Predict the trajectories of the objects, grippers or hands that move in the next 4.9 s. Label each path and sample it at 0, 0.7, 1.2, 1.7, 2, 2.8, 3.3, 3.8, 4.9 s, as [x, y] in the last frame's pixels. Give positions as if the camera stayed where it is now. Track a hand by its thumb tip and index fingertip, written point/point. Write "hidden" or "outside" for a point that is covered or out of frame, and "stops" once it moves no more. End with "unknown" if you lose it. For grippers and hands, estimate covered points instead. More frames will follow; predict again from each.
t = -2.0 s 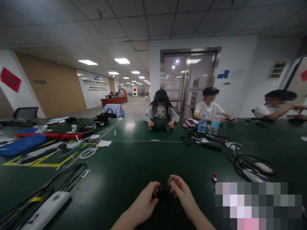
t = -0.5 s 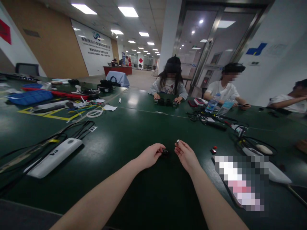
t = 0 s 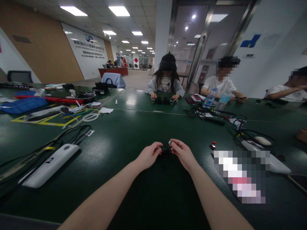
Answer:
small black plastic housing: [165, 152] [163, 150] [114, 141] [110, 143] [111, 143] [111, 143] [111, 144] [111, 144] [112, 142]
left hand: [160, 150]/[163, 146] [162, 152]/[163, 152] [113, 142]/[112, 142] [107, 142]/[106, 142] [110, 143]/[108, 146] [110, 144]/[109, 146] [109, 146]/[109, 147] [108, 143]/[110, 144] [109, 141]/[111, 142]

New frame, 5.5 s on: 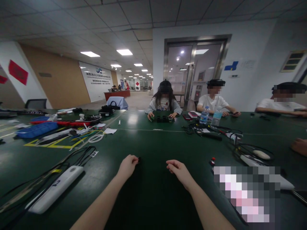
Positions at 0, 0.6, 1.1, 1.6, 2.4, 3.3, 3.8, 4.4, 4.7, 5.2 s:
small black plastic housing: [140, 160] [166, 168] [163, 168] [162, 167] stops
left hand: [137, 161]/[138, 162] [160, 168]/[164, 165] [159, 170]/[162, 165] [158, 169]/[162, 162] [160, 167]/[163, 164] stops
right hand: [170, 165]/[166, 163] [168, 173]/[163, 165] [167, 172]/[163, 167] [165, 172]/[161, 168] [167, 167]/[165, 165] [175, 158]/[173, 156] [174, 159]/[172, 156] [175, 158]/[172, 157] [171, 159]/[172, 153] [175, 153]/[172, 151]

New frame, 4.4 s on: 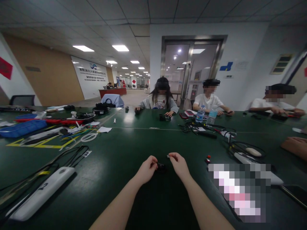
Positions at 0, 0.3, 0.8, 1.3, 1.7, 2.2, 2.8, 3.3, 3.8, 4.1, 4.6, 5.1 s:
small black plastic housing: [160, 166] [160, 166] [161, 165] [161, 166] [161, 166] [162, 166] [161, 167] [161, 165] [161, 164] [161, 165] [153, 164] [102, 164]
small silver metal part: [168, 156] [168, 155] [169, 153] [171, 156] [169, 157] [169, 154] [164, 159] [164, 160] [162, 162] [161, 163] hidden hidden
left hand: [156, 165]/[158, 163] [156, 164]/[158, 164] [156, 164]/[159, 164] [156, 164]/[159, 165] [157, 165]/[159, 165] [157, 165]/[159, 165] [156, 164]/[159, 165] [157, 162]/[159, 162] [159, 162]/[161, 159] [160, 164]/[163, 163] [150, 161]/[151, 161] [96, 162]/[97, 162]
right hand: [171, 157]/[168, 155] [168, 158]/[168, 152] [171, 152]/[169, 149] [173, 158]/[171, 150] [171, 161]/[169, 154] [171, 157]/[168, 150] [166, 163]/[163, 155] [166, 163]/[165, 156] [164, 166]/[162, 160] [164, 167]/[162, 160] [171, 162]/[168, 159] [172, 163]/[168, 159]

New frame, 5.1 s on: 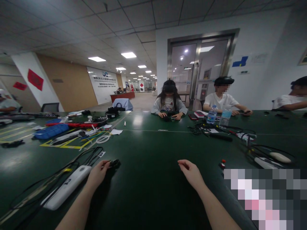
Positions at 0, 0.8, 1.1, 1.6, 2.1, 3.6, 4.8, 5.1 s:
left hand: [109, 162]/[110, 162] [113, 165]/[114, 164] [113, 164]/[114, 165] [115, 166]/[114, 166] [115, 165]/[113, 166] [114, 168]/[114, 165] [111, 168]/[114, 162] [111, 164]/[113, 158]

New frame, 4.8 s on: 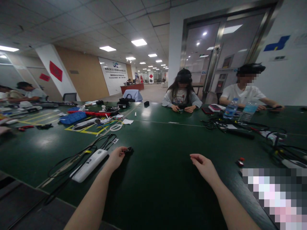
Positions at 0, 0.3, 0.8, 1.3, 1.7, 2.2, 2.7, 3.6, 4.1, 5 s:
small black plastic housing: [129, 150] [128, 147] [128, 136] [125, 148] [125, 154] [126, 154] [127, 153] [128, 153] [128, 153] [126, 154]
left hand: [124, 155]/[127, 150] [125, 151]/[126, 146] [122, 144]/[121, 134] [121, 151]/[125, 145] [121, 157]/[124, 152] [122, 155]/[123, 153] [123, 153]/[124, 153] [124, 154]/[125, 153] [125, 153]/[126, 153] [123, 158]/[125, 152]

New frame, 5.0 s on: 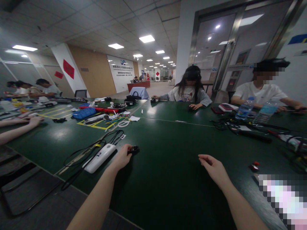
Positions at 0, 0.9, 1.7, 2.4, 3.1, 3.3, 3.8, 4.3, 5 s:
small black plastic housing: [134, 150] [191, 160] [192, 163] [192, 158] [195, 163] stops
small silver metal part: hidden hidden hidden [195, 155] [205, 153] [206, 152] [203, 153] [200, 155] [194, 159]
left hand: [131, 154]/[133, 148] [185, 162]/[188, 149] [189, 165]/[192, 152] [189, 165]/[191, 152] [189, 165]/[193, 159] [189, 164]/[192, 160] [189, 163]/[192, 158] [191, 160]/[193, 159] [194, 162]/[197, 160]
right hand: [202, 160]/[199, 157] [205, 161]/[200, 154] [196, 167]/[192, 163] [200, 159]/[198, 153] [207, 155]/[205, 149] [207, 155]/[206, 149] [206, 156]/[205, 151] [202, 158]/[202, 153] [198, 162]/[195, 159]

